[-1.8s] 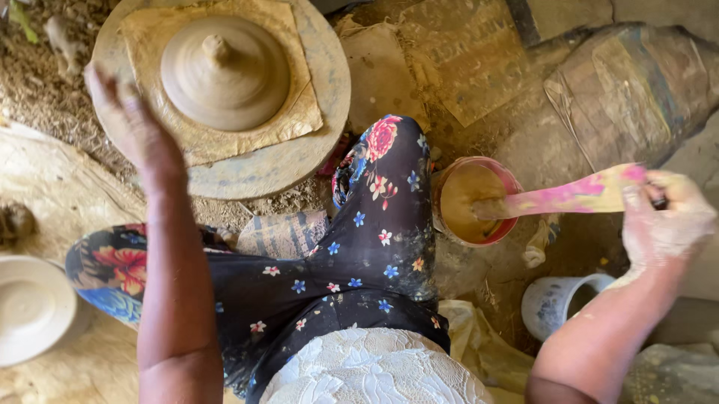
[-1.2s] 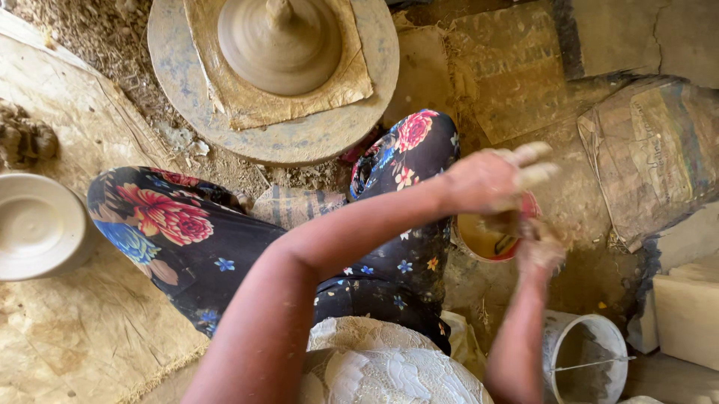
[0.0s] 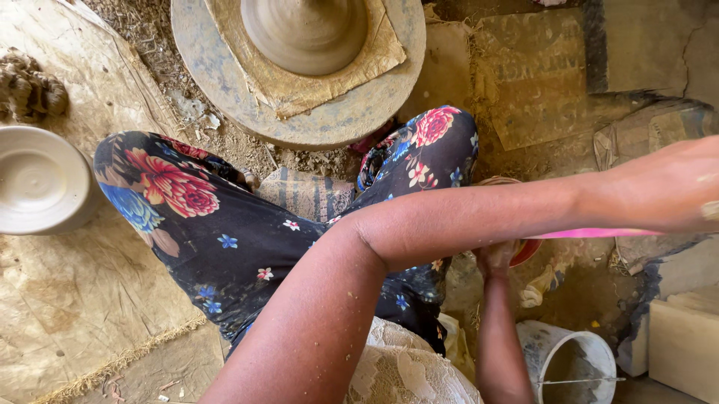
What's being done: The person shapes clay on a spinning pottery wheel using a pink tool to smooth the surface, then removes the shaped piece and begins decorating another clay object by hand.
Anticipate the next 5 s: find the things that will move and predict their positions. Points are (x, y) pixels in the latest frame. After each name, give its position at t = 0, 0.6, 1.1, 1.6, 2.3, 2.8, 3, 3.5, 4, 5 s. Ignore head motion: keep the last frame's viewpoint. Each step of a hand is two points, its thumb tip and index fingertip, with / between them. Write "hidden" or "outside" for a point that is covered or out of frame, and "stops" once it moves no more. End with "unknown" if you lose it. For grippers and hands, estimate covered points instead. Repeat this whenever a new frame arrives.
pink smoothing strip: (595, 233) (591, 219) (571, 127) outside outside outside outside outside outside outside
round pottery wheel: (298, 31) (298, 31) (298, 31) (298, 31) (298, 31) (306, 19) (307, 16) (311, 32) (305, 29) (287, 22)
square clay-stained mat: (306, 27) (306, 27) (306, 27) (306, 27) (306, 27) (306, 17) (306, 16) (312, 34) (303, 24) (286, 20)
domed clay lid with knob: (304, 21) (304, 21) (304, 21) (304, 21) (304, 21) (303, 16) (304, 14) (315, 36) (305, 22) (290, 15)
left hand: outside (710, 198)/outside (573, 64)/outside outside outside (195, 28)/(197, 44) (220, 79)/(215, 98) outside (223, 89)/(221, 94) (195, 55)/(159, 64)
right hand: (482, 220)/(507, 213) (466, 263)/(489, 245) (591, 97)/(595, 66) outside outside outside outside outside outside outside

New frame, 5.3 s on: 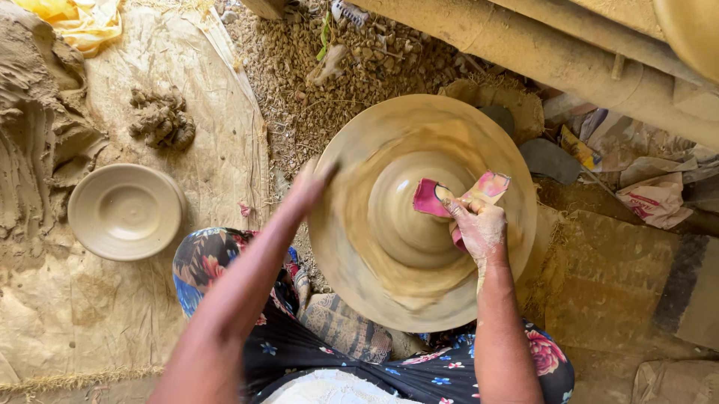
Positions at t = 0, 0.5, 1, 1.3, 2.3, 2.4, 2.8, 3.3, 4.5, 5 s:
pink smoothing strip: (461, 199) (461, 201) (461, 206) (464, 204) (467, 193) (464, 195) (469, 198) (468, 214) (456, 190) (459, 184)
round pottery wheel: (421, 212) (418, 210) (426, 213) (421, 210) (432, 195) stops
square clay-stained mat: (422, 211) (421, 209) (427, 213) (425, 210) (432, 199) stops
left hand: (337, 164)/(315, 157) (367, 110)/(334, 96) (335, 162)/(305, 141) (383, 103)/(354, 91) (372, 341)/(366, 328) (371, 340)/(365, 326) (364, 343)/(359, 325) (361, 349)/(357, 327) (364, 351)/(366, 326) (364, 351)/(367, 322)
right hand: (443, 199)/(447, 208) (443, 201)/(449, 211) (446, 206)/(454, 222) (449, 204)/(455, 219) (449, 192)/(458, 213) (447, 193)/(456, 215) (450, 191)/(463, 218) (448, 206)/(456, 230) (445, 202)/(444, 197) (448, 195)/(451, 194)

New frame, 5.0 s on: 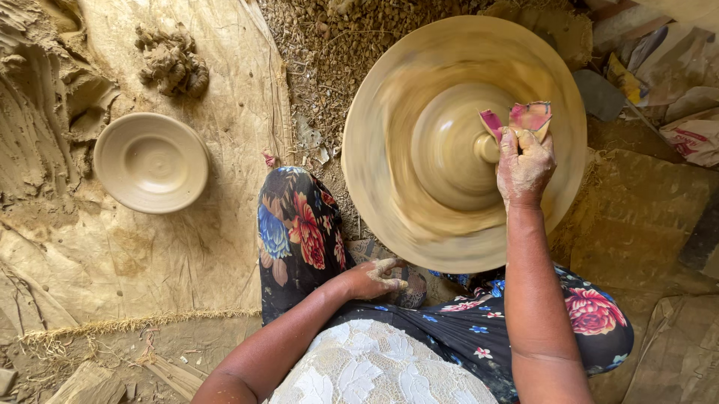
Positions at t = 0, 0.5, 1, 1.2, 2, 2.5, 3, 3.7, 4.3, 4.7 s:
pink smoothing strip: (518, 121) (522, 124) (520, 120) (525, 120) (527, 122) (526, 126) (531, 122) (552, 135) (544, 141) (540, 140)
left hand: (406, 286)/(405, 262) (406, 282)/(405, 258) (409, 281)/(404, 256) (407, 280)/(403, 255) (408, 279)/(400, 257) (408, 277)/(404, 256) (402, 274)/(399, 256) (400, 272)/(394, 253) (399, 265)/(401, 254) (405, 269)/(397, 254)
right hand: (505, 132)/(508, 133) (507, 134)/(511, 131) (509, 132)/(513, 129) (514, 131)/(517, 128) (520, 135)/(522, 132) (517, 136)/(519, 139) (519, 130)/(522, 141) (534, 141)/(541, 146) (520, 154)/(529, 148) (516, 154)/(527, 145)

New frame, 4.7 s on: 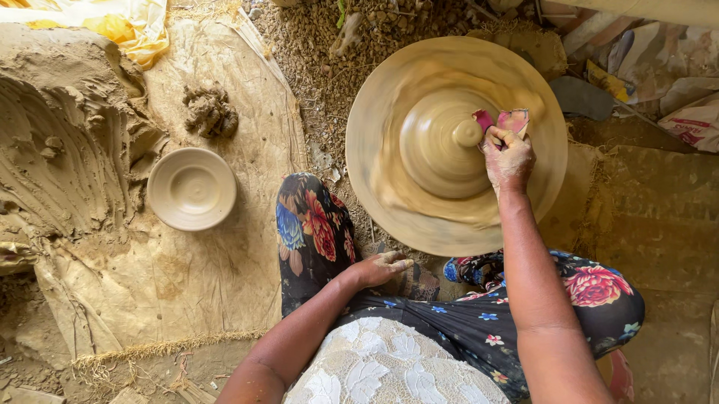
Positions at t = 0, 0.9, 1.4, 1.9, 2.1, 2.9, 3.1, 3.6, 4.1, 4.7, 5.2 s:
pink smoothing strip: (503, 122) (496, 127) (504, 128) (498, 131) (500, 133) (499, 136) (504, 137) (512, 134) (512, 132) (514, 132) (509, 127)
round pottery wheel: (455, 146) (455, 146) (455, 146) (455, 146) (455, 146) (455, 146) (455, 146) (452, 150) (450, 145) (459, 146) (452, 127)
domed clay lid with knob: (455, 141) (455, 141) (455, 141) (455, 141) (455, 141) (455, 141) (455, 141) (456, 143) (455, 142) (463, 141) (461, 128)
left hand: (410, 263)/(404, 255) (412, 263)/(403, 253) (413, 265)/(402, 255) (414, 266)/(404, 255) (414, 266)/(403, 255) (419, 270)/(412, 259) (415, 250)/(422, 233) (420, 53)/(393, 38) (386, 183)/(360, 188) (390, 77)/(366, 74) (371, 100)/(336, 91)
right hand: (486, 139)/(494, 130) (475, 144)/(485, 135) (481, 142)/(492, 134) (475, 148)/(487, 139) (476, 150)/(487, 140) (478, 153)/(488, 141) (484, 154)/(494, 143) (492, 152)/(503, 139) (495, 148)/(504, 136) (501, 148)/(508, 141) (496, 144)/(503, 142)

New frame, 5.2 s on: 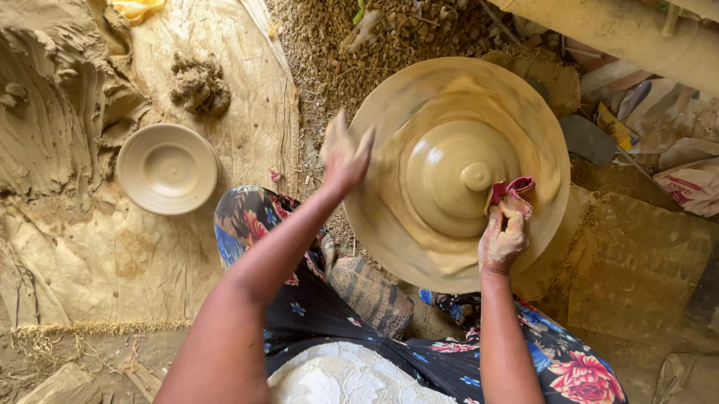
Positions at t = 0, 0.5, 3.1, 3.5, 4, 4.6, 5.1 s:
pink smoothing strip: (511, 193) (507, 194) hidden outside hidden hidden hidden
round pottery wheel: (454, 174) (456, 179) (456, 179) (456, 179) (445, 188) stops
square clay-stained mat: (457, 176) (458, 179) (458, 179) (458, 179) (448, 187) stops
left hand: (372, 133)/(338, 113) (403, 307)/(395, 291) (385, 311)/(390, 294) (402, 324)/(412, 308) (350, 141)/(347, 124) (332, 149)/(337, 132) (335, 156)/(338, 135)

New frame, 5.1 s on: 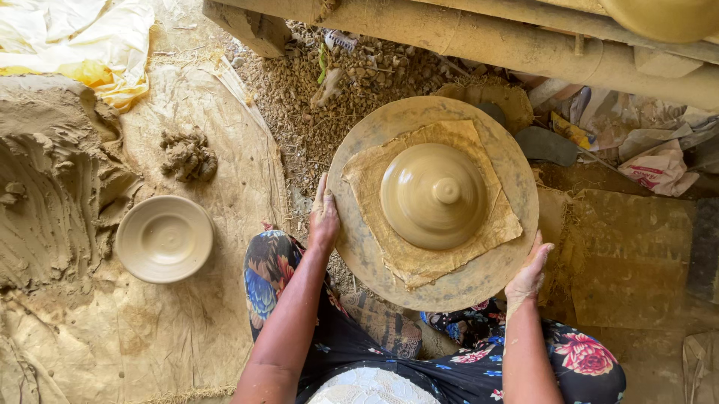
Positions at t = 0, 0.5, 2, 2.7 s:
domed clay lid with knob: (435, 195) (440, 202) (437, 206) outside
left hand: (329, 193)/(327, 174) (416, 189)/(388, 165) (393, 166)/(381, 160) outside
right hand: (554, 249)/(537, 229) (490, 189)/(491, 191) (493, 202)/(489, 196) outside

